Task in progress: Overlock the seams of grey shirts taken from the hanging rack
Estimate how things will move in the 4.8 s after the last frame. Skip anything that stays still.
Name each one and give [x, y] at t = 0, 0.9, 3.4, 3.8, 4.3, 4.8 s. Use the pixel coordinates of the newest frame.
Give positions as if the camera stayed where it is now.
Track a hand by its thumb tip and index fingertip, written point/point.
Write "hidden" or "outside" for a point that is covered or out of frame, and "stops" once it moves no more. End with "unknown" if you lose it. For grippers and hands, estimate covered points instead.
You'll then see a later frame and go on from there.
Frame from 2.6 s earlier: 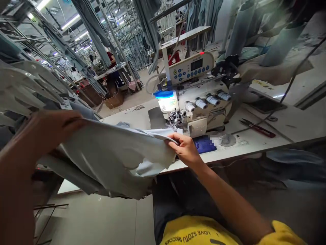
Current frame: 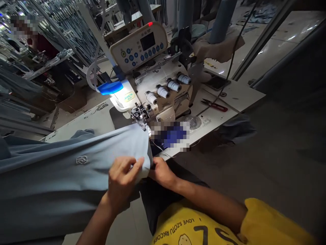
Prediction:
grey shirt with embroidered logo: [74, 177] [77, 182] [54, 184] [43, 196] [52, 189] [11, 213]
left hand: [139, 165]/[144, 159] [150, 183]/[155, 182] unknown

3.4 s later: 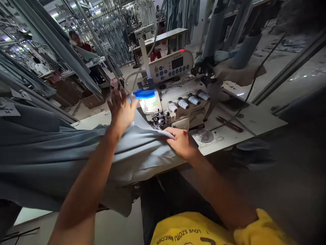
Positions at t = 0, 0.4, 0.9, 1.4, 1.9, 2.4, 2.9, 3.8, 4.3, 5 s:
grey shirt with embroidered logo: [87, 160] [81, 165] [85, 164] [70, 168] [80, 164] [95, 160] [107, 154] [87, 165] [92, 163] [103, 164]
right hand: [166, 140]/[160, 140] [160, 160]/[152, 156] [158, 146]/[151, 143] [157, 148]/[152, 146] [155, 146]/[157, 145] [162, 153]/[157, 149] [161, 147]/[162, 133] [229, 194]/[227, 195] unknown

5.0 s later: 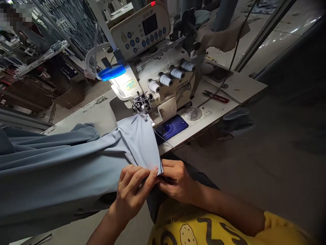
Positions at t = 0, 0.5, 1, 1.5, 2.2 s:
grey shirt with embroidered logo: [79, 174] [69, 173] [79, 158] [72, 161] [63, 168]
left hand: [149, 177]/[157, 170] [148, 149]/[151, 138] [135, 125]/[134, 115] [124, 104]/[122, 98] [116, 89]/[112, 89]
right hand: [158, 176]/[160, 185] [165, 162]/[158, 164] [162, 143]/[155, 144] [151, 120]/[148, 123] [171, 138]/[170, 138]

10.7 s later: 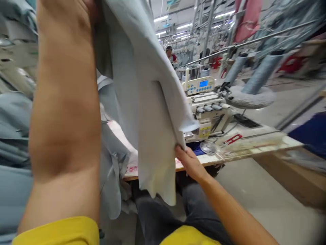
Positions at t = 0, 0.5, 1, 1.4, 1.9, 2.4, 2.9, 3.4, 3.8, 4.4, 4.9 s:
light grey shirt: [148, 102] [141, 131] [136, 153] [134, 153] [148, 146] [147, 145] [145, 145] [147, 141] stops
right hand: [174, 147]/[170, 153] [137, 191]/[129, 182] [166, 157]/[162, 154] [161, 147]/[160, 149] [184, 124]/[181, 127] [185, 137]/[182, 137] [183, 141]/[179, 142] [190, 137]/[188, 137] [194, 138]/[187, 132] [191, 135]/[191, 133] [192, 134]/[191, 134]

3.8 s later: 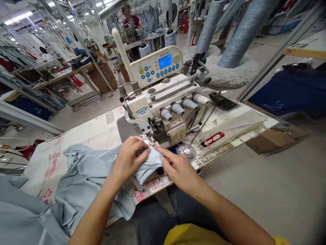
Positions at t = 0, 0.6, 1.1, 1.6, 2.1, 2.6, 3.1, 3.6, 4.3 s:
light grey shirt: [94, 177] [98, 173] [99, 178] [98, 180] [98, 179] [96, 177] [91, 182] [88, 189] [82, 212]
left hand: [148, 148]/[149, 148] [147, 144]/[147, 144] [146, 143]/[145, 143] [155, 162]/[157, 154] [142, 163]/[153, 152] [139, 155]/[148, 141] [135, 135]/[138, 137] [134, 167]/[130, 159] [139, 161]/[139, 169]
right hand: [163, 158]/[153, 146] [160, 153]/[159, 149] [159, 153]/[159, 150] [164, 156]/[158, 156] [163, 155]/[159, 154] [159, 150]/[156, 152] [136, 190]/[139, 188] [142, 184]/[141, 181] [153, 163]/[144, 164]

